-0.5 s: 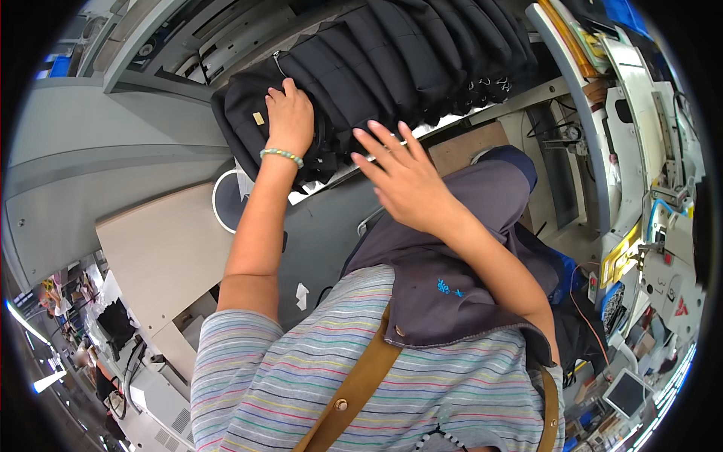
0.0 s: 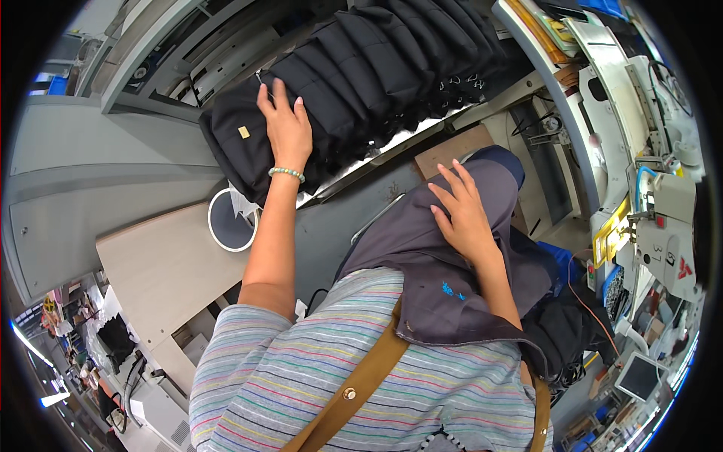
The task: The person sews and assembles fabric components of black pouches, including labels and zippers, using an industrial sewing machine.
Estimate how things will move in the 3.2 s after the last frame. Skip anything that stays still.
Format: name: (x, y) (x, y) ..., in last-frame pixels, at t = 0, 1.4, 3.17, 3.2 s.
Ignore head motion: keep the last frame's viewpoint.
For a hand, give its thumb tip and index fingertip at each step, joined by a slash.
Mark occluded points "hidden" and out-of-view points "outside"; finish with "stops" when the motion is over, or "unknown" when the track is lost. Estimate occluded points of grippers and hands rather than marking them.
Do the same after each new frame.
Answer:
left hand: (293, 103)/(278, 90) (282, 92)/(263, 80) (552, 249)/(551, 232) (546, 240)/(548, 221)
right hand: (435, 209)/(432, 188) outside (545, 315)/(557, 302) (538, 302)/(550, 289)

